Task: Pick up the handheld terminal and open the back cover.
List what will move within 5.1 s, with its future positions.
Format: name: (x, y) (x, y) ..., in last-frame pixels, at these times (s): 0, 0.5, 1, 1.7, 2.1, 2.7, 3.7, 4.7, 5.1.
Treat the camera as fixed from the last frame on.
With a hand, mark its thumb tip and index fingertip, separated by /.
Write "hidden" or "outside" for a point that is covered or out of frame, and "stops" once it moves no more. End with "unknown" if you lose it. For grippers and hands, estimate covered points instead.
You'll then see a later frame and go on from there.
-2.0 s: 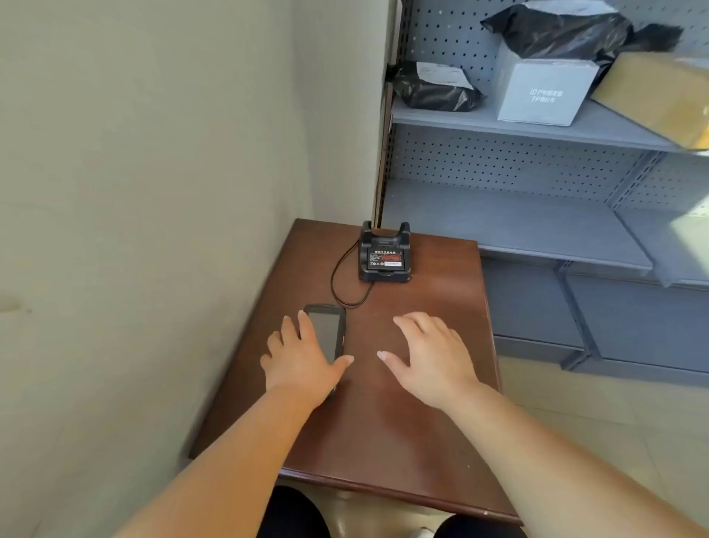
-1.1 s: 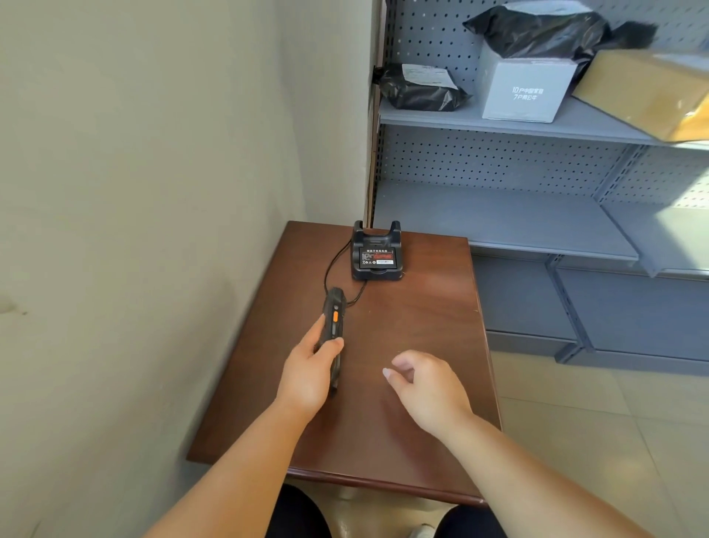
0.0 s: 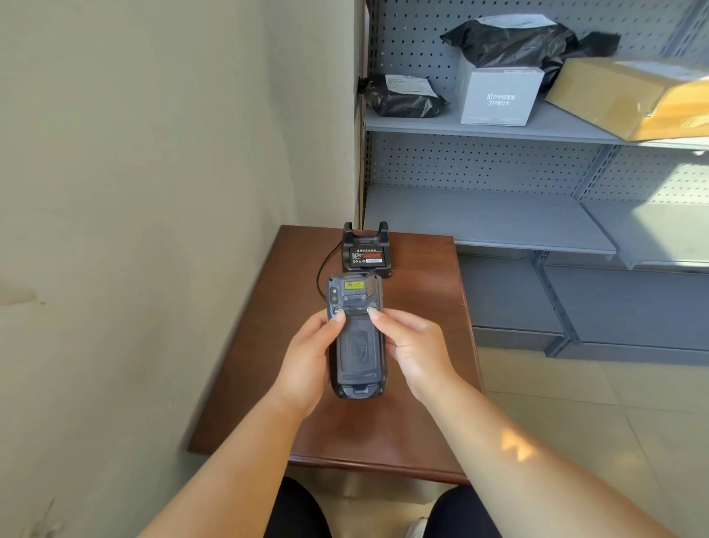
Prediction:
black handheld terminal: (357, 335) (355, 343) (355, 348) (358, 348) (361, 349) (360, 350) (353, 355) (353, 362) (351, 366)
black back cover: (359, 348) (357, 357) (355, 362) (360, 362) (362, 364) (362, 365) (353, 371) (354, 385) (353, 390)
left hand: (341, 320)/(354, 314) (342, 329)/(354, 318) (344, 332)/(360, 323) (346, 331)/(361, 323) (348, 334)/(362, 324) (337, 328)/(361, 321) (334, 326)/(348, 326) (333, 326)/(344, 333) (330, 328)/(343, 337)
right hand: (368, 314)/(361, 312) (369, 322)/(364, 313) (369, 324)/(369, 330) (374, 323)/(370, 324) (373, 318)/(373, 330) (374, 320)/(370, 323) (367, 327)/(364, 328) (347, 360)/(352, 336) (343, 364)/(351, 342)

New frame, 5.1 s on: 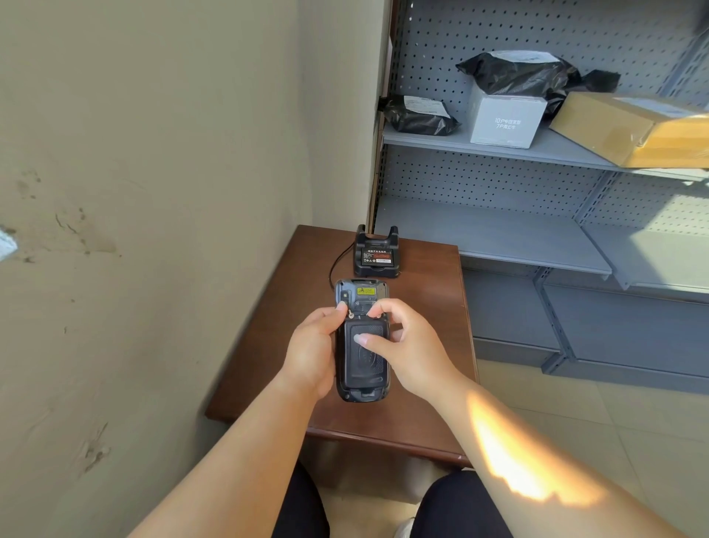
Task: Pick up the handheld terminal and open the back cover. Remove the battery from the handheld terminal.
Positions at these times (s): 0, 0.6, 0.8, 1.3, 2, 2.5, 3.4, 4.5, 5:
black handheld terminal: (362, 339) (346, 344) (348, 352) (350, 354) (355, 359) (355, 360) (355, 348) (334, 348) (325, 352)
black back cover: (366, 353) (373, 355) (399, 338) (429, 355) (423, 363) (418, 351) stops
battery with dark red label: hidden (345, 353) (351, 362) (354, 362) (359, 366) (359, 367) (356, 351) (372, 344) (386, 356)
left hand: (345, 306)/(356, 315) (334, 314)/(343, 324) (334, 322)/(340, 333) (335, 326)/(343, 334) (340, 331)/(348, 338) (342, 330)/(352, 339) (339, 320)/(352, 328) (320, 320)/(324, 331) (312, 324)/(317, 335)
right hand: (355, 336)/(364, 317) (379, 342)/(383, 328) (404, 330)/(409, 319) (428, 362)/(429, 363) (438, 393)/(418, 380) (370, 382)/(374, 337) (371, 372)/(365, 350) (377, 368)/(384, 347) (380, 372)/(396, 359)

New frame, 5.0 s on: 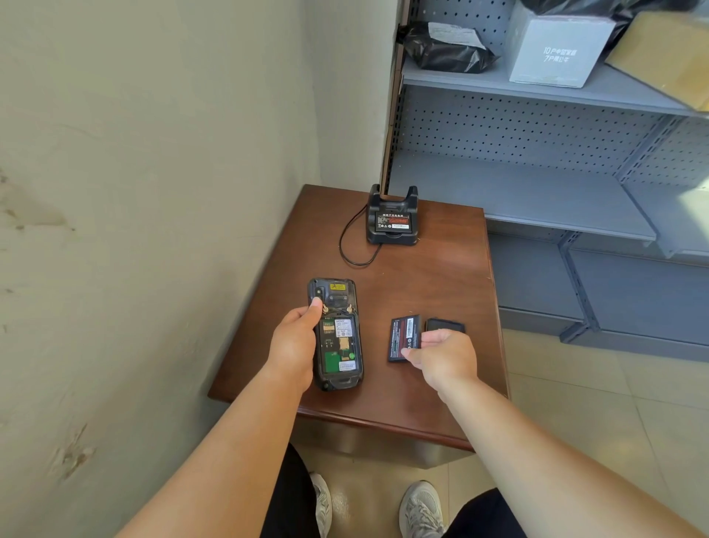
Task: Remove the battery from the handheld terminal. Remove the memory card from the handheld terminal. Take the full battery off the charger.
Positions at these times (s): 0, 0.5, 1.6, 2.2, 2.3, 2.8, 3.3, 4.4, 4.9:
left hand: (320, 301)/(326, 313) (320, 300)/(329, 311) (326, 344)/(333, 333) (321, 328)/(314, 322) (319, 324)/(311, 319) (320, 317)/(312, 316) (322, 259)/(325, 263) (401, 230)/(400, 197) (398, 230)/(399, 201)
right hand: (396, 352)/(414, 339) (394, 349)/(411, 343) (348, 341)/(356, 340) (343, 332)/(352, 342) (341, 329)/(352, 337) (338, 326)/(350, 337) (382, 281)/(383, 291) (417, 224)/(418, 222) (418, 226)/(417, 225)

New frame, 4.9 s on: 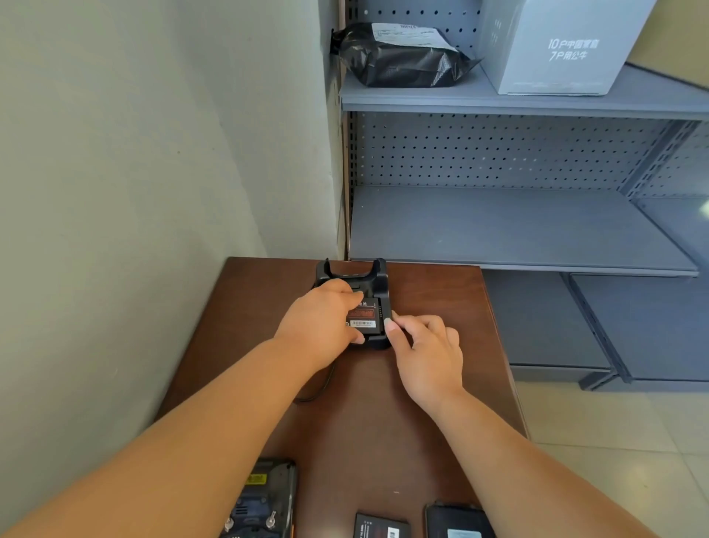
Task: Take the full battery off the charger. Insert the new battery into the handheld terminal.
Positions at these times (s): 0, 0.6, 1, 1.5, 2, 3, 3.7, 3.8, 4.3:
black handheld terminal: (260, 516) (260, 516) (260, 516) (260, 516) (260, 516) (267, 528) (261, 498) (257, 490) (251, 481)
battery with bright red label: (359, 315) (343, 316) (338, 345) (332, 451) outside outside outside outside outside
left hand: (362, 331)/(360, 280) (354, 328)/(334, 280) (357, 355)/(330, 307) (365, 466)/(327, 418) outside/(258, 485) outside outside/(225, 513) (163, 536)/(233, 502) (152, 534)/(221, 499)
right hand: (393, 319)/(392, 310) (396, 319)/(392, 313) (406, 324)/(393, 343) (344, 449)/(331, 465) (365, 508)/(344, 508) outside outside outside outside

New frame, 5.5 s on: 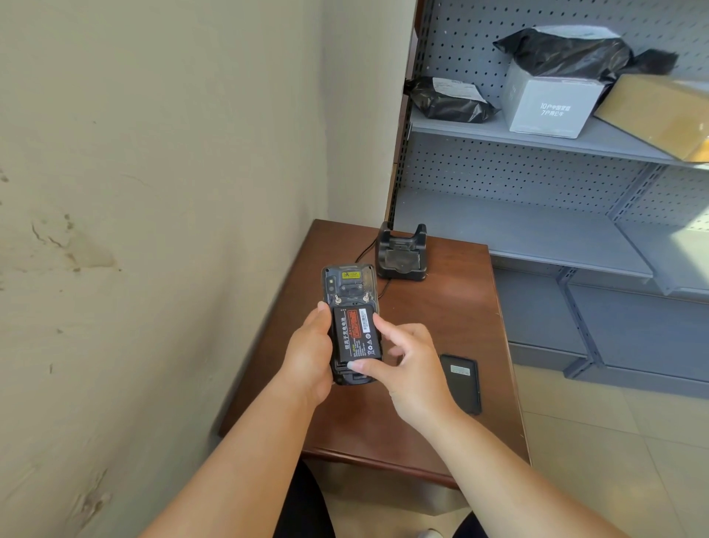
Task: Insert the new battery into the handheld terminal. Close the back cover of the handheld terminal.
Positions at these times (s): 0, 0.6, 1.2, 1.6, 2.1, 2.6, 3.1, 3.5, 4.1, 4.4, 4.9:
black handheld terminal: (352, 323) (360, 326) (364, 339) (374, 355) (383, 372) (384, 374) (383, 373) (372, 367) (356, 366) stops
black back cover: (462, 383) (462, 383) (462, 383) (462, 383) (460, 381) (460, 376) (464, 341) (439, 342) (396, 337) (392, 352) (368, 367)
battery with bright red label: (357, 334) (362, 335) (364, 348) (367, 364) (371, 380) (373, 383) (373, 382) (364, 374) (355, 371) (352, 374) hidden
left hand: (322, 304)/(352, 306) (358, 331)/(365, 311) (359, 346)/(365, 329) (363, 357)/(371, 342) (361, 374)/(372, 356) (362, 372)/(373, 360) (363, 364)/(374, 356) (354, 356)/(368, 349) (332, 340)/(354, 347) (330, 343)/(351, 348) (332, 336)/(357, 340)
right hand: (351, 363)/(373, 311) (360, 371)/(377, 318) (364, 370)/(391, 319) (395, 367)/(405, 357) (444, 382)/(483, 373) (439, 388)/(464, 381) (471, 348)/(462, 339) (459, 358)/(452, 326) (419, 334)/(428, 307) (408, 330)/(403, 314) (378, 338)/(373, 327)

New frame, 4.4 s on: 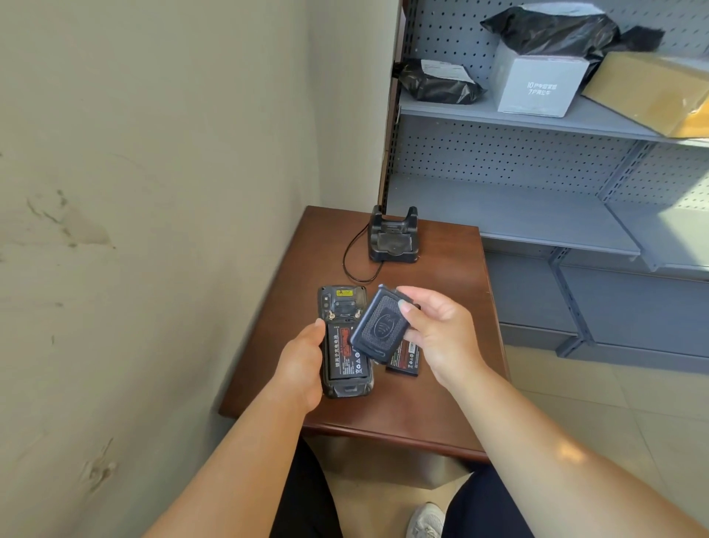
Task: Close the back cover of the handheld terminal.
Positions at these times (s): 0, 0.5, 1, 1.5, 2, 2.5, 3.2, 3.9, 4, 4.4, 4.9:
black handheld terminal: (345, 341) (349, 337) (351, 339) (359, 337) (363, 333) (363, 332) (363, 330) (367, 328) (368, 329) (369, 332) (369, 335)
black back cover: (382, 325) (359, 339) (354, 347) (359, 348) (364, 345) (364, 344) (362, 342) (369, 340) (370, 340) (371, 344) (370, 349)
left hand: (324, 323)/(345, 327) (325, 315)/(350, 319) (330, 316)/(353, 322) (334, 314)/(359, 320) (348, 308)/(366, 315) (348, 308)/(364, 316) (348, 305)/(364, 315) (352, 303)/(370, 312) (354, 304)/(371, 312) (351, 306)/(358, 309) (348, 310)/(365, 311)
right hand: (398, 306)/(393, 291) (369, 314)/(364, 303) (363, 321)/(358, 310) (367, 323)/(363, 307) (372, 321)/(366, 304) (370, 316)/(375, 298) (368, 313)/(381, 304) (376, 309)/(384, 293) (375, 309)/(395, 283) (373, 314)/(394, 286) (375, 318)/(384, 295)

